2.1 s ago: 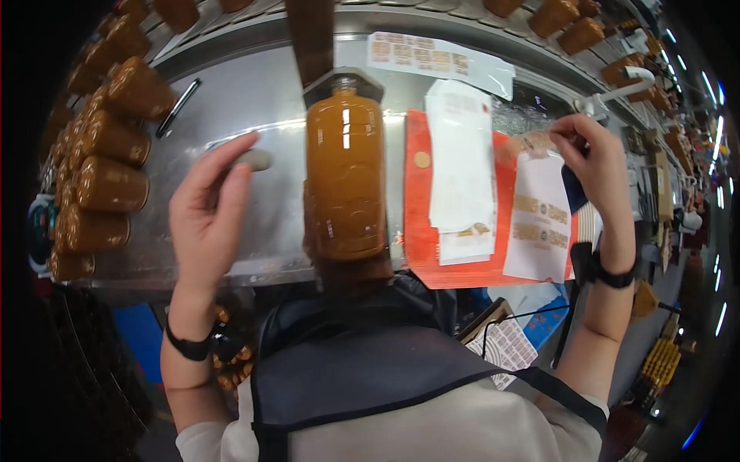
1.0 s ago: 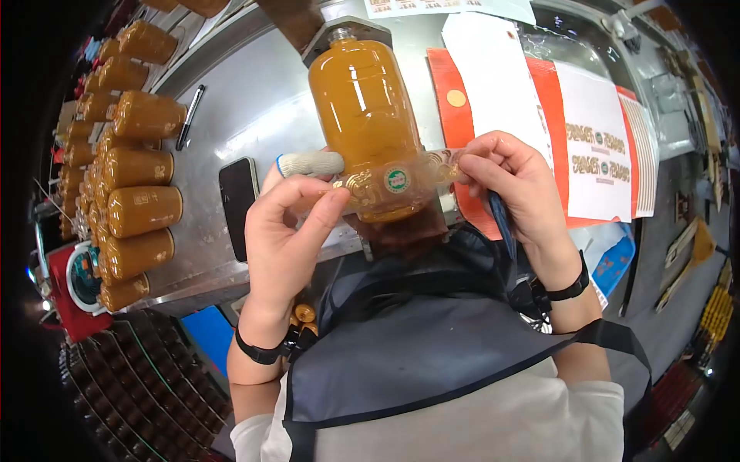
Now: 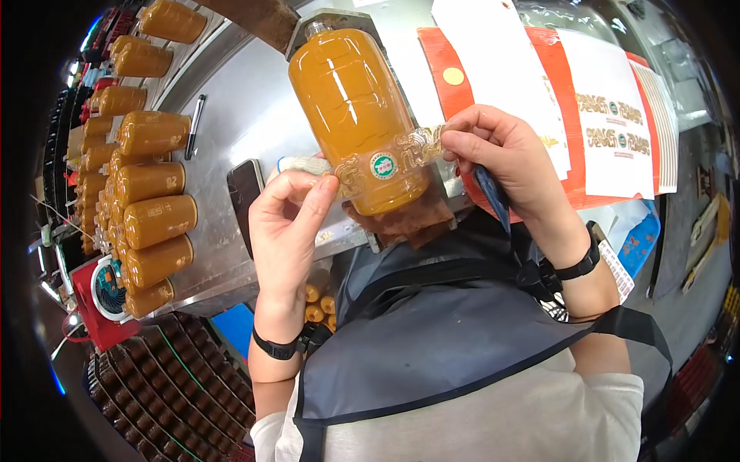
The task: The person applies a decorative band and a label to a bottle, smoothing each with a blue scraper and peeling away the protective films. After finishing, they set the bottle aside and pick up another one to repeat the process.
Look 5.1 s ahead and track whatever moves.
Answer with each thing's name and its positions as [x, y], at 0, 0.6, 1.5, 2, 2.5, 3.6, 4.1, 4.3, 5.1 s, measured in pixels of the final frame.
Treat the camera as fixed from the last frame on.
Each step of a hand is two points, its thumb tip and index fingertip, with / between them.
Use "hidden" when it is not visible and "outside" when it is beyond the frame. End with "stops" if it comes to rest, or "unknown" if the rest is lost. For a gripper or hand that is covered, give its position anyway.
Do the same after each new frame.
blue scraper: [491, 194] [487, 192] [469, 203] [469, 203] [468, 200] stops
left hand: [330, 187]/[327, 188] [332, 185]/[329, 186] [387, 165]/[333, 96] [388, 165]/[335, 96] [394, 169]/[338, 99] [359, 166]/[310, 101] [353, 162]/[313, 103] unknown
right hand: [448, 137]/[440, 138] [445, 136]/[437, 137] [408, 158]/[405, 108] [411, 157]/[403, 109] [409, 155]/[399, 110] [384, 162]/[392, 111] [392, 144]/[392, 109] [393, 151]/[394, 111] [393, 151]/[395, 112]

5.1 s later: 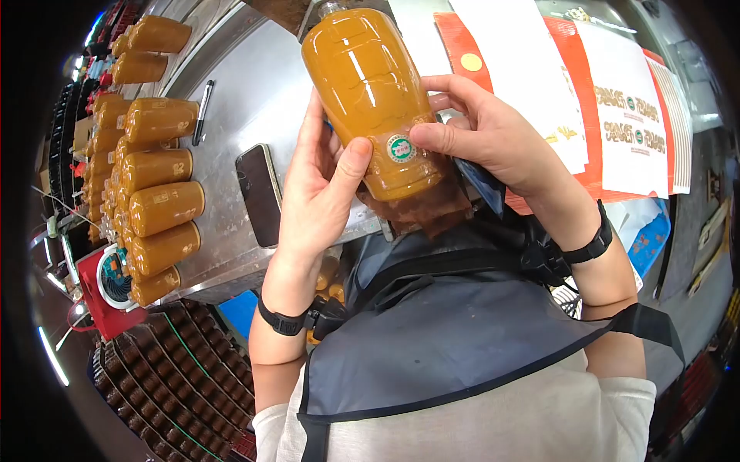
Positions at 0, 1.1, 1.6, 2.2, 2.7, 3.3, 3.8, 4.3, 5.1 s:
gold band decal with green emblem: [400, 148] [395, 149] [360, 163] [359, 160] [392, 149] [400, 145] [396, 142] [406, 139] [401, 147]
blue scraper: [482, 185] [481, 185] [498, 191] [485, 191] [514, 142] [474, 135] [483, 129] [483, 140] [475, 140]
left hand: [366, 142]/[326, 87] [407, 152]/[355, 86] [413, 201]/[304, 90] [389, 149]/[326, 83] [382, 149]/[333, 91] [432, 208]/[407, 139] [443, 200]/[416, 132] [455, 198]/[435, 135] [420, 190]/[395, 133]
right hand: [410, 132]/[411, 95] [415, 129]/[412, 94] [430, 135]/[422, 94] [424, 144]/[416, 98] [505, 72]/[456, 99] [481, 131]/[460, 101] [490, 120]/[470, 94] [490, 132]/[467, 101] [484, 129]/[463, 103]

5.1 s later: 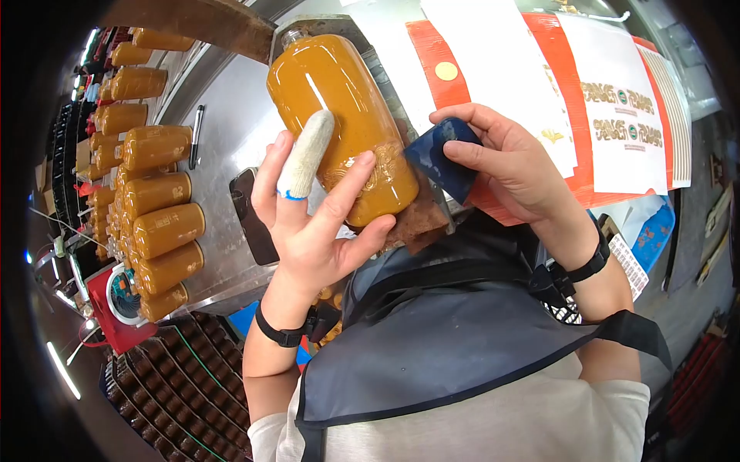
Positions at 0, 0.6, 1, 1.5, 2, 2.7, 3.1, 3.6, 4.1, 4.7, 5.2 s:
amber ceramic bottle: [341, 127] [343, 126] [339, 127] [336, 127] [340, 127] [332, 132] [339, 132] [332, 139] [336, 135] [320, 140] [326, 137]
gold band decal with green emblem: [368, 173] [369, 168] [354, 177] [349, 189] [357, 177] [328, 191] [341, 187] [376, 174] [381, 172] [349, 183] [352, 179]
blue scraper: [445, 157] [458, 154] [445, 205] [383, 154] [427, 138] [379, 252] [414, 126] [414, 165] [383, 150] [438, 125] [378, 253]
left hand: [390, 214]/[360, 160] [403, 214]/[395, 173] [402, 216]/[279, 115] [387, 209]/[273, 120] [373, 202]/[277, 117] [379, 200]/[272, 115] [382, 200]/[277, 126] [385, 207]/[274, 133] [384, 210]/[278, 128] [386, 218]/[262, 135] [385, 214]/[278, 137]
right hand: [452, 146]/[432, 118] [462, 109]/[437, 109] [380, 157]/[387, 123] [383, 168]/[377, 129] [421, 151]/[416, 128] [402, 236]/[371, 225] [440, 132]/[388, 114] [443, 173]/[385, 159] [385, 162]/[369, 132] [434, 140]/[426, 108] [415, 257]/[352, 245]

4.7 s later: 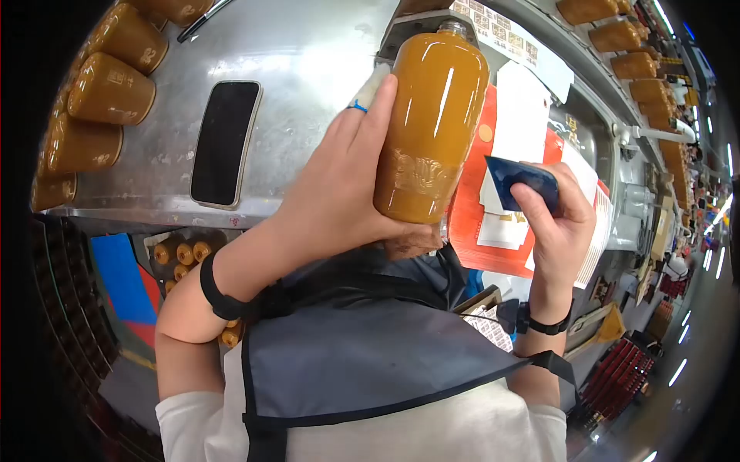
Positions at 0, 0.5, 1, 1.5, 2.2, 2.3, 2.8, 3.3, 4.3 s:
gold band decal with green emblem: [428, 177] [427, 175] [425, 171] [428, 176] [411, 183] [422, 173] [414, 172] [418, 172] [409, 171]
blue scraper: [520, 185] [427, 252] [411, 240] [529, 112] [430, 174] [403, 232] [510, 116] [494, 132] [441, 195]
left hand: [411, 220]/[395, 74] [415, 216]/[388, 86] [404, 206]/[387, 87] [412, 214]/[396, 95] [408, 203]/[387, 88] [405, 204]/[388, 87] [396, 210]/[383, 85] [388, 209]/[382, 89] [402, 208]/[385, 79]
right hand: [511, 191]/[519, 169] [448, 266]/[423, 236] [437, 251]/[408, 231] [517, 116]/[517, 94] [468, 202]/[442, 166] [440, 257]/[405, 217] [492, 124]/[501, 107] [492, 148]/[487, 112] [467, 214]/[454, 177]

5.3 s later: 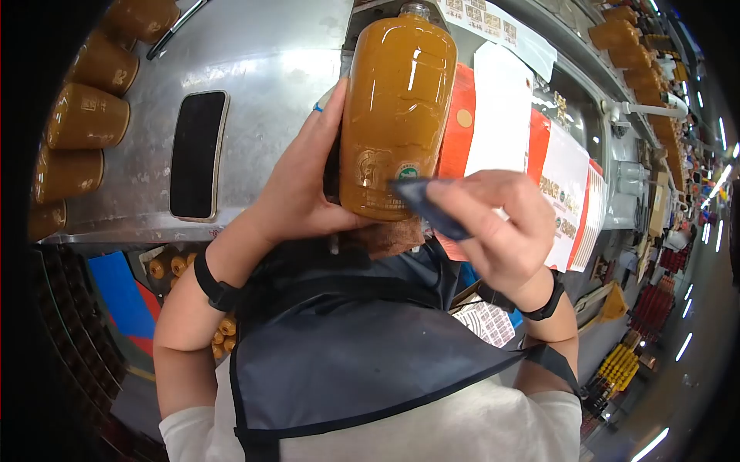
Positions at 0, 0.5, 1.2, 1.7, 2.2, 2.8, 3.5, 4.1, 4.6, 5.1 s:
gold band decal with green emblem: [408, 174] [402, 177] [413, 174] [404, 171] [397, 171] [385, 178] [371, 186] [375, 184] [399, 176] [405, 173]
blue scraper: [428, 204] [401, 231] [383, 267] [457, 208] [447, 216] [381, 184] [586, 139] [583, 131] [578, 117] [489, 126]
gold character label decal: hidden hidden hidden hidden hidden hidden hidden hidden [540, 82] [431, 96]
left hand: [380, 205]/[351, 77] [384, 205]/[357, 75] [382, 209]/[345, 83] [371, 210]/[348, 90] [370, 206]/[363, 91] [380, 196]/[369, 70] [377, 204]/[370, 90] [383, 204]/[377, 87] [392, 213]/[349, 56] [422, 154]/[355, 44]
right hand: [451, 218]/[439, 188] [437, 239]/[417, 211] [411, 281]/[385, 249] [453, 202]/[471, 190] [432, 222]/[430, 196] [390, 238]/[364, 220] [572, 112]/[574, 122] [540, 99]/[536, 83] [558, 72]/[556, 69] [435, 69]/[433, 54]

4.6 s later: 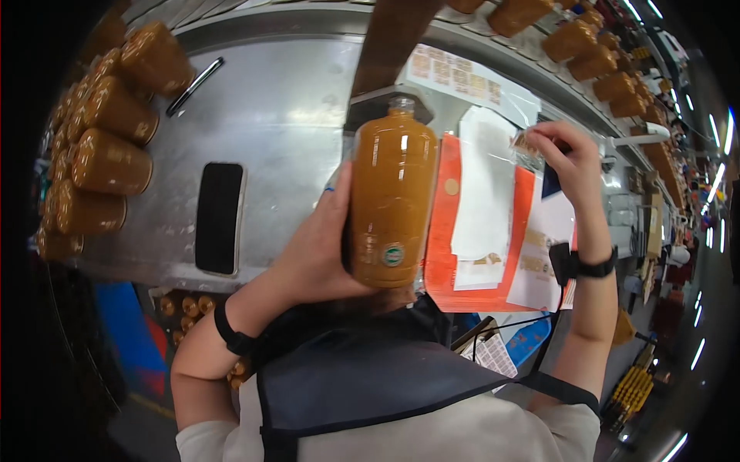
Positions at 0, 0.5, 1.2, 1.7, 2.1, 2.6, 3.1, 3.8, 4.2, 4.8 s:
blue scraper: [553, 178] [461, 215] [456, 211] [456, 212] [455, 213] [456, 212] [456, 210] [445, 266] stops
gold character label decal: [518, 150] [415, 192] [407, 181] stops
left hand: [389, 280]/[350, 156] [409, 241]/[355, 137] [414, 218]/[376, 133] [409, 219]/[374, 131] [407, 220]/[365, 132] unknown
right hand: [533, 139]/[532, 135] [418, 170]/[417, 154] [416, 152]/[424, 150] unknown

